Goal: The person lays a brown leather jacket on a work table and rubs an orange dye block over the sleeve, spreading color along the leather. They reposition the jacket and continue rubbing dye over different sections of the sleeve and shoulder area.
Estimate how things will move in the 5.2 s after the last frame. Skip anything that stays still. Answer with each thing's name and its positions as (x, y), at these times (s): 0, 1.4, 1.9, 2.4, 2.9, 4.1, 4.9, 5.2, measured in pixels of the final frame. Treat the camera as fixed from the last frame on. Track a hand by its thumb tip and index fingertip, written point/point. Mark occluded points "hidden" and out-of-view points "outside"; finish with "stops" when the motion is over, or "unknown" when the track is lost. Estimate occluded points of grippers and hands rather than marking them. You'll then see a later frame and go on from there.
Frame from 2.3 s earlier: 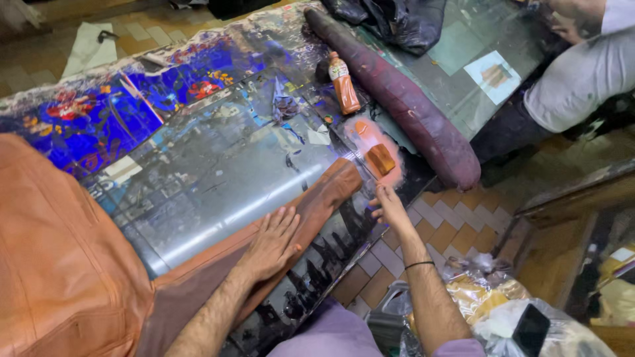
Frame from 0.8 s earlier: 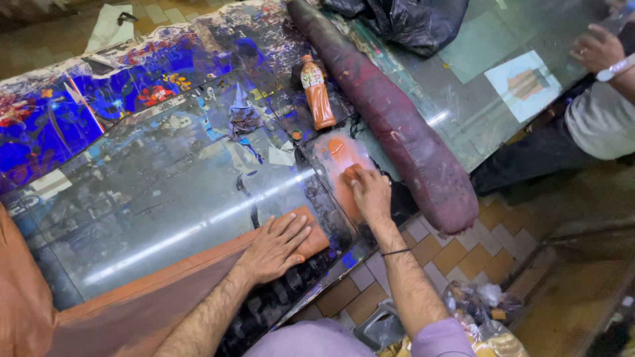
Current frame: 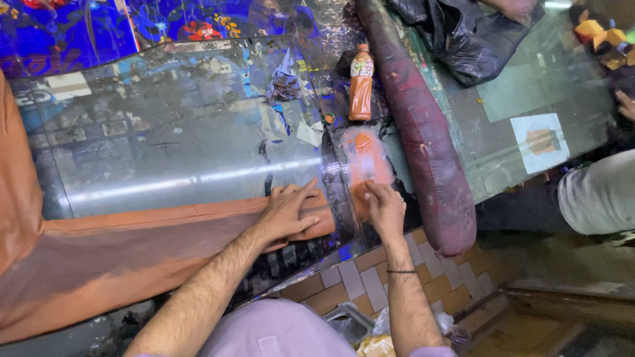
brown leather jacket: (35, 253) (41, 243) (38, 243) (43, 242) (53, 240) (59, 238) (50, 240) (42, 240)
orange dye sponge block: (364, 191) (328, 202) (312, 212) hidden hidden (304, 203) (315, 207) (311, 213)
left hand: (315, 223)/(315, 180) (314, 193)/(312, 163) (316, 182)/(316, 156) (318, 173)/(320, 153) (317, 165)/(323, 152) (323, 167)/(326, 150) (317, 183)/(321, 162) (313, 185)/(316, 163)
right hand: (367, 196)/(369, 182) (334, 209)/(328, 206) (323, 223)/(315, 220) (316, 207)/(306, 198) (315, 208)/(306, 203) (320, 208)/(311, 203) (330, 211)/(320, 209) (324, 223)/(316, 217)

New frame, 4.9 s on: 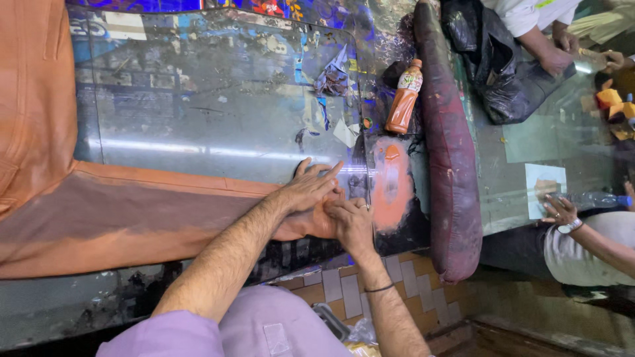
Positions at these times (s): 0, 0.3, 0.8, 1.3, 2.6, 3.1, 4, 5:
brown leather jacket: (58, 178) (55, 177) (53, 174) (53, 172) (51, 173) (54, 176) (57, 175) (30, 163)
orange dye sponge block: (331, 206) (328, 211) (332, 216) (335, 222) (330, 211) (337, 202) (335, 228) (385, 207)
left hand: (333, 182)/(340, 162) (330, 183)/(336, 162) (325, 183)/(331, 161) (321, 185)/(329, 164) (320, 185)/(328, 163) (326, 183)/(332, 160) (325, 185)/(332, 163) (286, 169)/(290, 140)
right hand: (340, 212)/(331, 208) (333, 223)/(327, 215) (337, 221)/(329, 217) (335, 232)/(332, 227) (327, 217)/(328, 213) (339, 208)/(338, 204) (330, 239)/(329, 230) (384, 211)/(391, 203)

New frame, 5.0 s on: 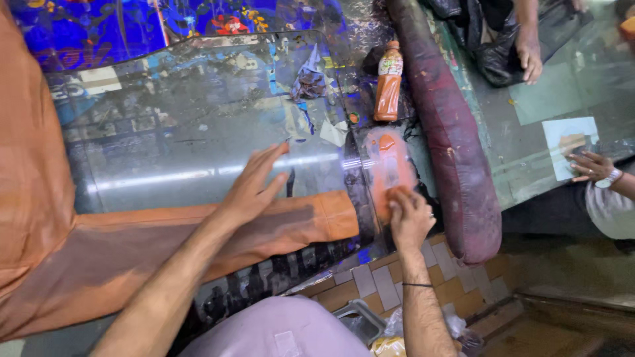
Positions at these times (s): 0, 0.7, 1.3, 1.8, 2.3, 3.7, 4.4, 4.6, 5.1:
orange dye sponge block: (397, 196) (395, 180) (404, 199) (408, 234) (321, 239) (336, 219) (321, 202) (317, 202) (309, 204)
left hand: (283, 179)/(282, 150) (152, 271)/(145, 240) (224, 254)/(230, 224) (265, 264)/(281, 232) (279, 237)/(293, 209) (278, 235)/(285, 194) stops
right hand: (396, 201)/(402, 191) (393, 184)/(393, 178) (403, 202)/(408, 195) (415, 227)/(423, 220) (318, 251)/(329, 242) (323, 224)/(321, 219) (322, 208)/(320, 201) (316, 210)/(316, 204) (314, 213)/(314, 208)

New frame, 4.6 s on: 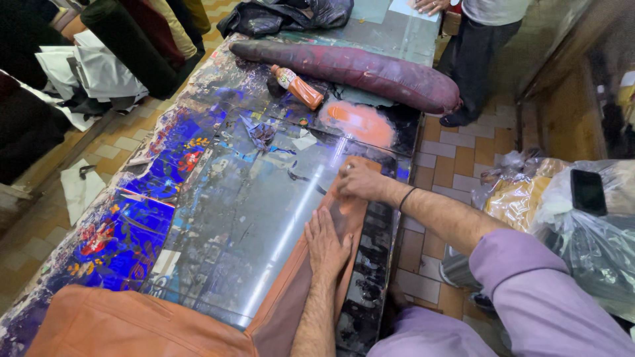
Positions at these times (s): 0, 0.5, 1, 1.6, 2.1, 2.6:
orange dye sponge block: (343, 189) (341, 198) (345, 197) (358, 176) (359, 170) (358, 190)
left hand: (350, 237)/(323, 209) (349, 235)/(321, 208) (341, 247)/(314, 220) (351, 248)/(319, 221) (356, 242)/(325, 215) (356, 236)/(330, 212)
right hand: (348, 194)/(344, 192) (349, 198)/(346, 196) (348, 207)/(344, 203) (366, 181)/(360, 182) (360, 177)/(356, 178) (363, 192)/(356, 194)

